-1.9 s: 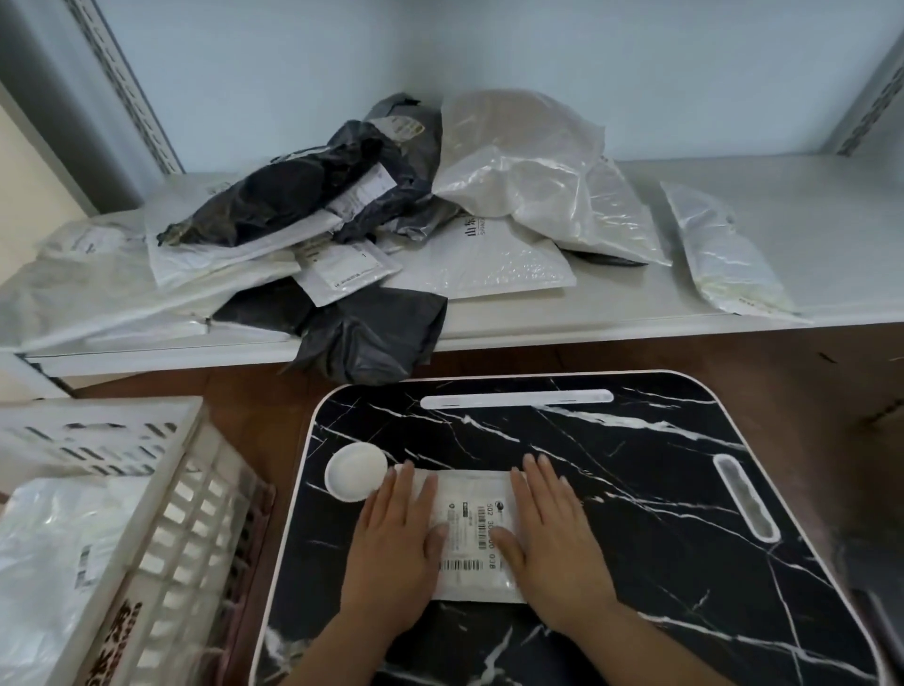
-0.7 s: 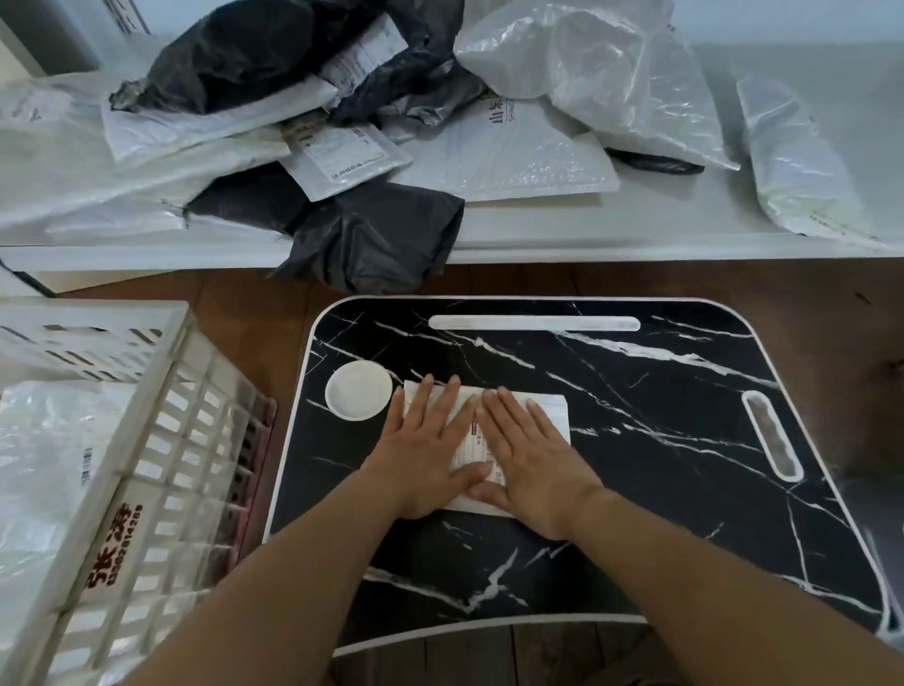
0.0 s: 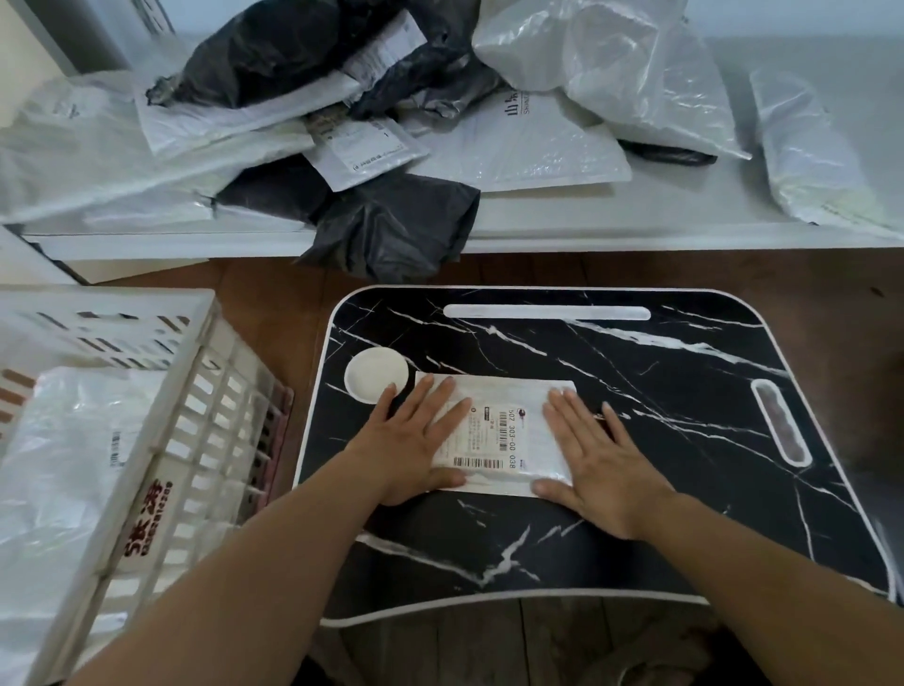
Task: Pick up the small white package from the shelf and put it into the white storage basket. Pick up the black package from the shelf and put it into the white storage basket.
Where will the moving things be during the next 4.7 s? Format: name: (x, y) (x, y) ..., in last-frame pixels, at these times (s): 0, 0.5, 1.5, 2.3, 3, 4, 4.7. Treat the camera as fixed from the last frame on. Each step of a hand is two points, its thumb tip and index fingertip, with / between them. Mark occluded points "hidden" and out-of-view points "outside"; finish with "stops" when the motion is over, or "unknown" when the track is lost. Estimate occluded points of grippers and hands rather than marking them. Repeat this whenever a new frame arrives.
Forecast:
small white package with barcode label: (494, 434) (502, 436) (172, 342) (109, 432) (155, 429) (131, 424) (131, 424)
left hand: (462, 473)/(465, 394) (484, 459)/(447, 364) (127, 363)/(139, 339) (33, 463)/(51, 448) (211, 459)/(144, 414) (110, 360)/(89, 341) (334, 225)/(314, 222)
right hand: (531, 481)/(549, 397) (516, 472)/(544, 395) (288, 305)/(294, 299) (105, 382)/(133, 311) (104, 398)/(152, 359) (68, 404)/(99, 352) (472, 285)/(480, 287)

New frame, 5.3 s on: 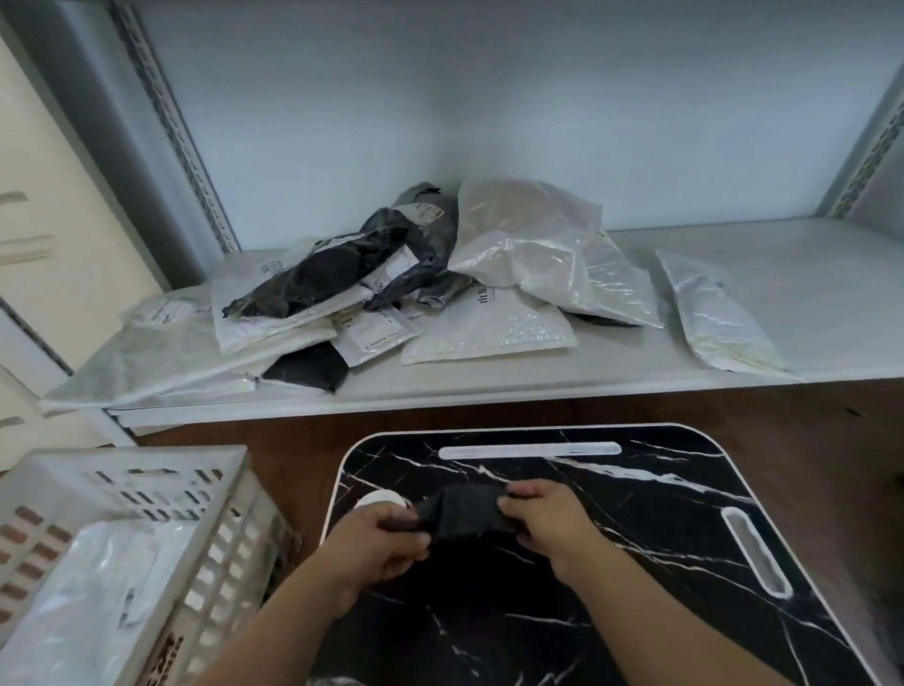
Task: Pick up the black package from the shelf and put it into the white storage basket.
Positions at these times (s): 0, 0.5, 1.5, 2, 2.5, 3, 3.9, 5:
small black package with white label: (466, 521) (474, 582) (476, 611) (480, 604) (490, 604) (478, 518) (475, 597) (476, 601)
left hand: (425, 549)/(417, 527) (416, 531)/(399, 511) (456, 568)/(448, 524) (432, 533)/(394, 509) (438, 530)/(439, 520) (418, 480)/(421, 481) (457, 567)/(445, 517) (450, 552)/(424, 508)
right hand: (494, 503)/(500, 490) (518, 521)/(527, 507) (470, 573)/(480, 530) (502, 530)/(526, 520) (523, 525)/(523, 518) (533, 481)/(533, 484) (470, 563)/(484, 542) (488, 540)/(510, 508)

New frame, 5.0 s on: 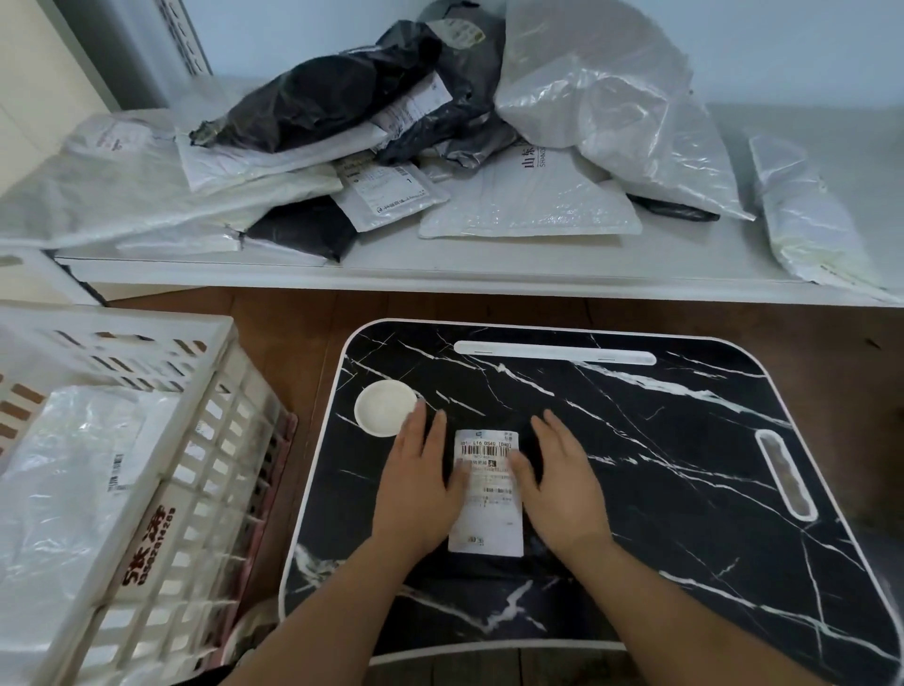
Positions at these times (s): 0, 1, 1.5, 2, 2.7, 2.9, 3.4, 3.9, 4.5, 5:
small black package with white label: (487, 498) (265, 430) outside (129, 542) (164, 546) (155, 544) (81, 511) hidden hidden hidden
larger crinkled black package: (311, 96) (311, 96) (311, 96) (311, 96) (311, 96) (311, 96) (311, 96) (330, 111) (425, 372) (478, 443)
left hand: (467, 451)/(439, 402) (262, 407)/(258, 367) outside (126, 570)/(114, 574) (177, 576)/(203, 512) (173, 557)/(195, 501) (111, 329)/(117, 317) (210, 140)/(230, 168) (363, 344)/(359, 319) (422, 400)/(388, 409)
right hand: (511, 443)/(534, 411) (328, 371)/(339, 366) (63, 417)/(83, 383) (127, 451)/(131, 427) (110, 450)/(121, 423) (96, 449)/(107, 418) (242, 382)/(240, 345) (327, 140)/(279, 60) (474, 319)/(524, 280) (606, 408)/(594, 438)

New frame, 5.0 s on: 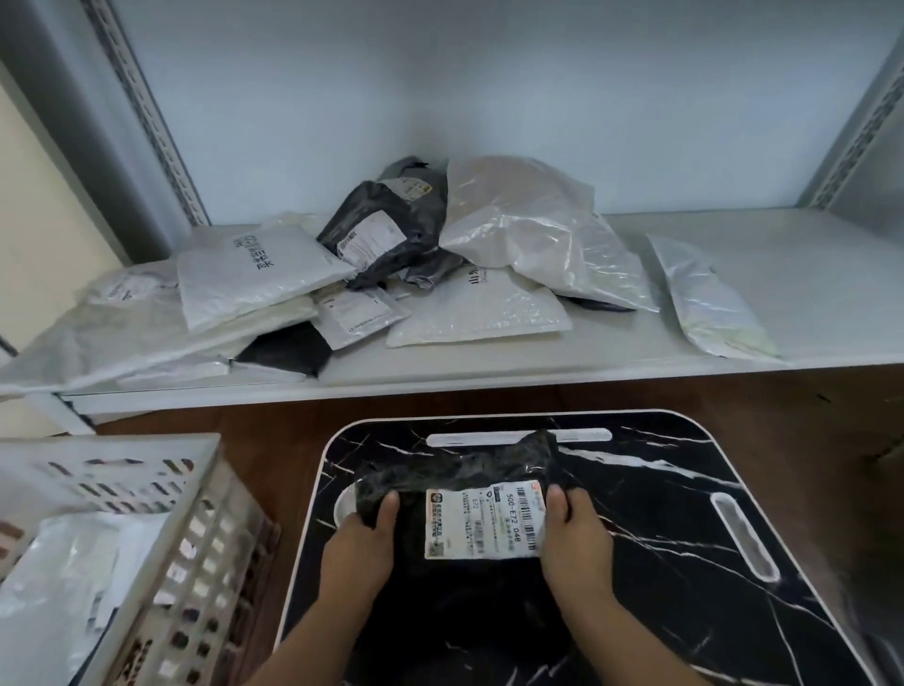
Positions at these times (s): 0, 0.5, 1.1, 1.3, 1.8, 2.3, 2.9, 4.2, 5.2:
larger crinkled black package: (459, 535) (460, 547) (471, 567) (473, 571) (470, 562) (471, 561) (469, 553) outside outside
left hand: (393, 497)/(364, 508) (400, 488)/(361, 471) (458, 532)/(434, 495) (458, 533)/(435, 502) (458, 539)/(440, 497) (485, 579)/(464, 546) (475, 550)/(467, 499) outside outside
right hand: (559, 487)/(552, 518) (525, 486)/(554, 464) (459, 556)/(482, 493) (458, 559)/(480, 502) (480, 564)/(491, 496) (490, 592)/(510, 551) (481, 592)/(482, 501) (60, 501)/(67, 490) outside/(50, 672)

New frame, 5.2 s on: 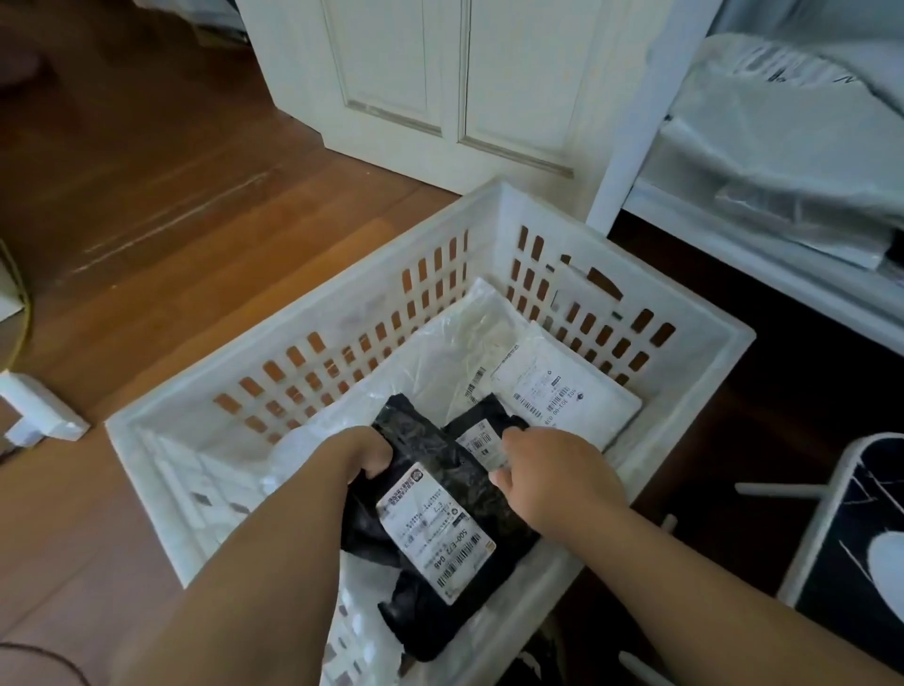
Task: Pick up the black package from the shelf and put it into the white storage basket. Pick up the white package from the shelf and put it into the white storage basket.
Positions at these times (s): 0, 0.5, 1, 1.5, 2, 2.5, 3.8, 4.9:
larger crinkled black package: (431, 526) (389, 534) (397, 542) (454, 581) stops
white bubble mailer with black Chinese print: (873, 68) (873, 68) (873, 68) (873, 68) (873, 68) outside outside outside
left hand: (359, 464)/(366, 469) (447, 600)/(428, 473) (452, 616)/(423, 489) (493, 423)/(471, 388) outside outside outside outside
right hand: (489, 456)/(505, 445) (487, 446)/(500, 437) (487, 442)/(503, 436) (564, 424)/(575, 396) outside outside unknown

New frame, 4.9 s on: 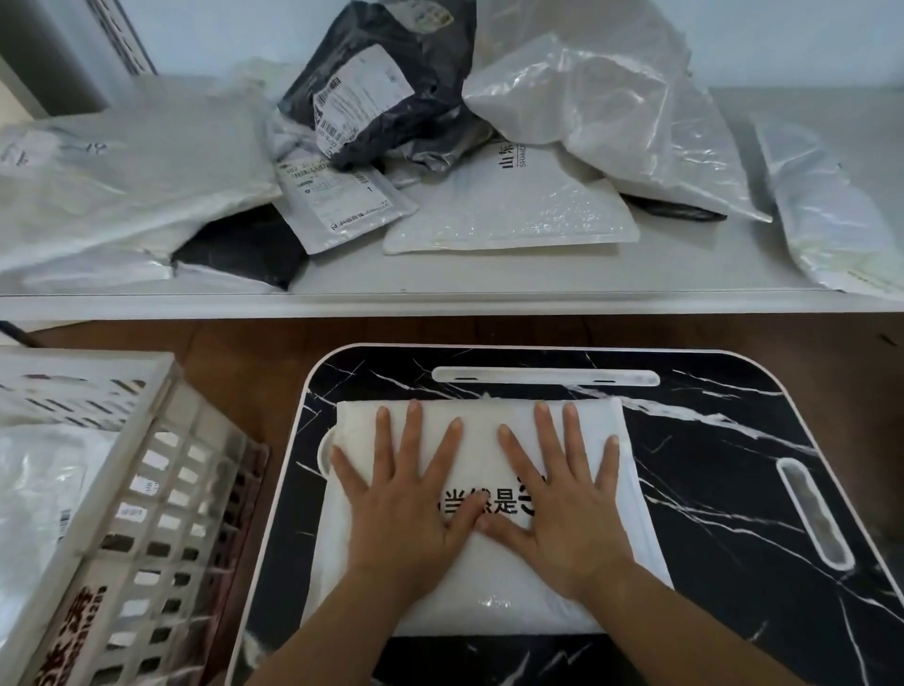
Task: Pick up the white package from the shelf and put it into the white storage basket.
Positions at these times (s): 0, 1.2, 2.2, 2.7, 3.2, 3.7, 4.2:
white bubble mailer with black Chinese print: (483, 512) (489, 522) (491, 497) (483, 499) (313, 328) outside (73, 529)
left hand: (479, 485)/(453, 422) (477, 540)/(459, 468) (466, 492)/(457, 427) (379, 492)/(349, 497) outside outside outside
right hand: (476, 508)/(504, 428) (478, 579)/(493, 488) (482, 495)/(497, 426) (581, 484)/(612, 496) (427, 382)/(430, 371) outside outside/(26, 470)

